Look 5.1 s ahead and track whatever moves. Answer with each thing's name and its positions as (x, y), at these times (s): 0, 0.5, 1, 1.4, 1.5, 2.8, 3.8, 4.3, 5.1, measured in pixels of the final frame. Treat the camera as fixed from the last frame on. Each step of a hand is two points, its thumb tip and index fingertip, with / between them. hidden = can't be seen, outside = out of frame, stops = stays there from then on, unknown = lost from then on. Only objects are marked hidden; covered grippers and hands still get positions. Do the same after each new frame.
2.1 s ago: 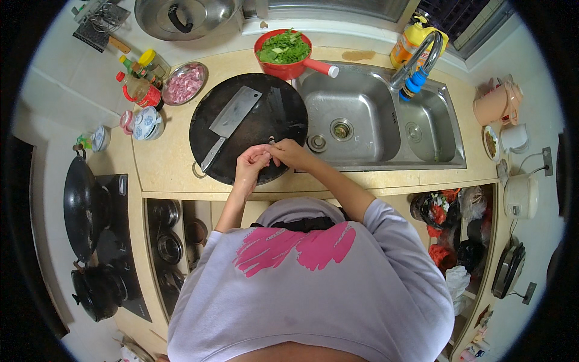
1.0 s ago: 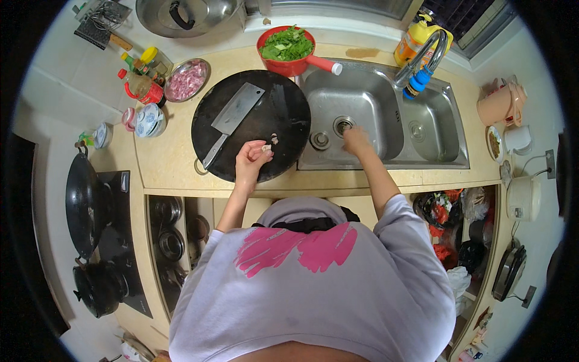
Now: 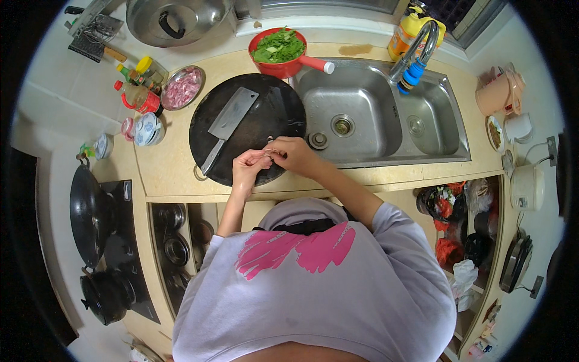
garlic cloves: (269, 156) (281, 147) (268, 149) (264, 151) (264, 151) (261, 152) stops
left hand: (267, 158)/(267, 152) (276, 149)/(280, 136) (262, 150)/(265, 140) (263, 155)/(263, 142) (264, 156)/(263, 142) (263, 155)/(262, 151) (265, 154)/(263, 147) (259, 150)/(261, 144) (260, 155)/(256, 146)
right hand: (272, 156)/(270, 151) (291, 135)/(289, 127) (338, 142)/(344, 140) (349, 111)/(345, 104) (349, 124)/(345, 112) (263, 145)/(259, 141) (258, 143)/(259, 139) (262, 136)/(259, 136) (264, 149)/(260, 137)

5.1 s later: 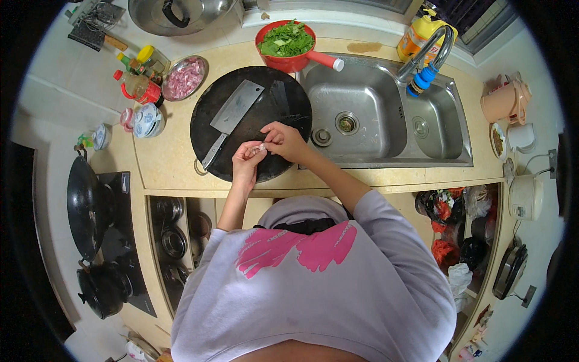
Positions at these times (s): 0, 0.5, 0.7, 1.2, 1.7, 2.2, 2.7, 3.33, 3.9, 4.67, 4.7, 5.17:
steel cleaver: (232, 114) (232, 114) (232, 114) (232, 113) (260, 112) (291, 114) (281, 134) (284, 145) (288, 127) (279, 129) (280, 131) (277, 137)
left hand: (263, 151)/(259, 142) (269, 152)/(267, 146) (263, 146)/(263, 134) (221, 152)/(211, 139) (260, 152)/(259, 154) (273, 146)/(270, 140) (284, 167)/(239, 147) (283, 166)/(240, 146) (286, 160)/(259, 134) (283, 171)/(242, 146) (283, 171)/(242, 146) unknown
right hand: (267, 145)/(264, 133) (271, 138)/(273, 132) (279, 133)/(281, 132) (299, 129)/(301, 118) (252, 141)/(252, 155) (309, 151)/(320, 149) (311, 167)/(317, 158) (313, 167)/(316, 160) (306, 162)/(314, 156) (313, 163)/(319, 153) (313, 164)/(318, 154) (314, 166)/(317, 158)

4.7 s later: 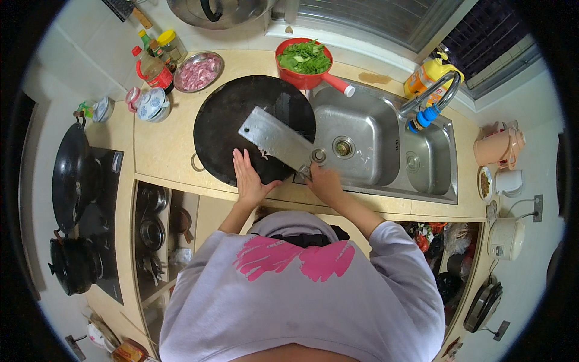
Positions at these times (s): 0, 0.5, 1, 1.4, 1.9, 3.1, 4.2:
steel cleaver: (282, 143) (279, 148) (286, 158) (286, 160) (286, 160) (284, 152) (300, 144)
right hand: (308, 180)/(314, 172) (308, 182)/(312, 176) (310, 184)/(314, 177) (311, 185)/(315, 179) (311, 186)/(315, 178) (299, 186)/(308, 188) (311, 182)/(321, 179)

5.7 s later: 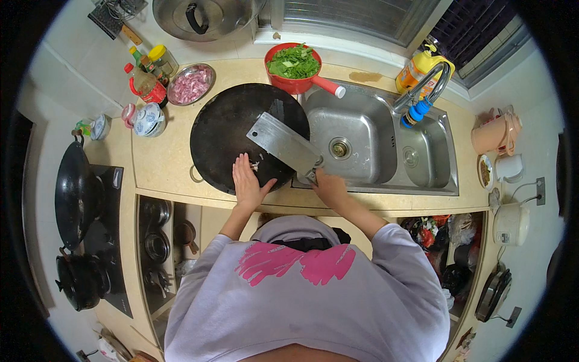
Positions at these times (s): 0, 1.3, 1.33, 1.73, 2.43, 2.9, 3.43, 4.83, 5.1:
steel cleaver: (289, 148) (285, 150) (282, 150) (283, 151) (288, 163) (292, 157) (289, 164) (290, 153) (291, 155)
garlic cloves: (256, 165) (256, 165) (256, 165) (256, 165) (264, 163) (269, 163) hidden (266, 162) (266, 162)
left hand: (273, 179)/(245, 155) (275, 188)/(244, 158) (275, 188)/(243, 159) (275, 188)/(242, 160) (273, 187)/(245, 159) (266, 169)/(261, 161) (268, 192)/(240, 164) unknown

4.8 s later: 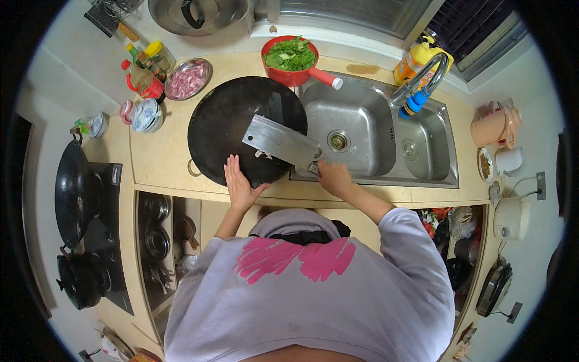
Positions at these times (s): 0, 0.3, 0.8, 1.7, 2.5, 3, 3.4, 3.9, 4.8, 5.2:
steel cleaver: (288, 146) (289, 148) (280, 148) (282, 137) (282, 118) (277, 112) stops
right hand: (321, 178)/(324, 169) (320, 176)/(322, 167) (314, 179)/(316, 170) (309, 167)/(310, 176) (306, 149)/(313, 139) (293, 132)/(291, 120) (273, 143)/(269, 136) (265, 147)/(265, 136) (264, 149)/(268, 131) (265, 149)/(269, 130)

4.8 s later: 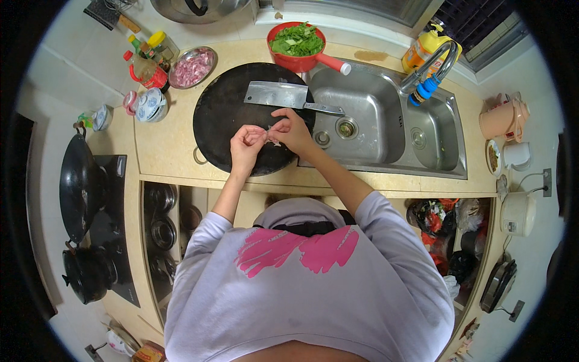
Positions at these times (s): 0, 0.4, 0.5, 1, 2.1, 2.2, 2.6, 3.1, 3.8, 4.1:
garlic cloves: (270, 136) (270, 134) (270, 133) (274, 133) (281, 135) (281, 137) (284, 136) (281, 135) (278, 132) (278, 131)
left hand: (265, 135)/(262, 131) (266, 135)/(264, 130) (265, 134)/(264, 129) (268, 134)/(267, 128) (277, 143)/(276, 138) (279, 141)/(279, 136) (275, 133)/(276, 126) (275, 136)/(276, 129) (272, 138)/(271, 131) (272, 137)/(272, 132)
right hand: (272, 135)/(275, 117) (272, 135)/(276, 116) (272, 135)/(275, 115) (275, 135)/(277, 117) (291, 139)/(291, 136) (290, 139)/(290, 136) (287, 133)/(289, 129) (284, 135)/(284, 126) (279, 132)/(280, 122) (276, 134)/(279, 124)

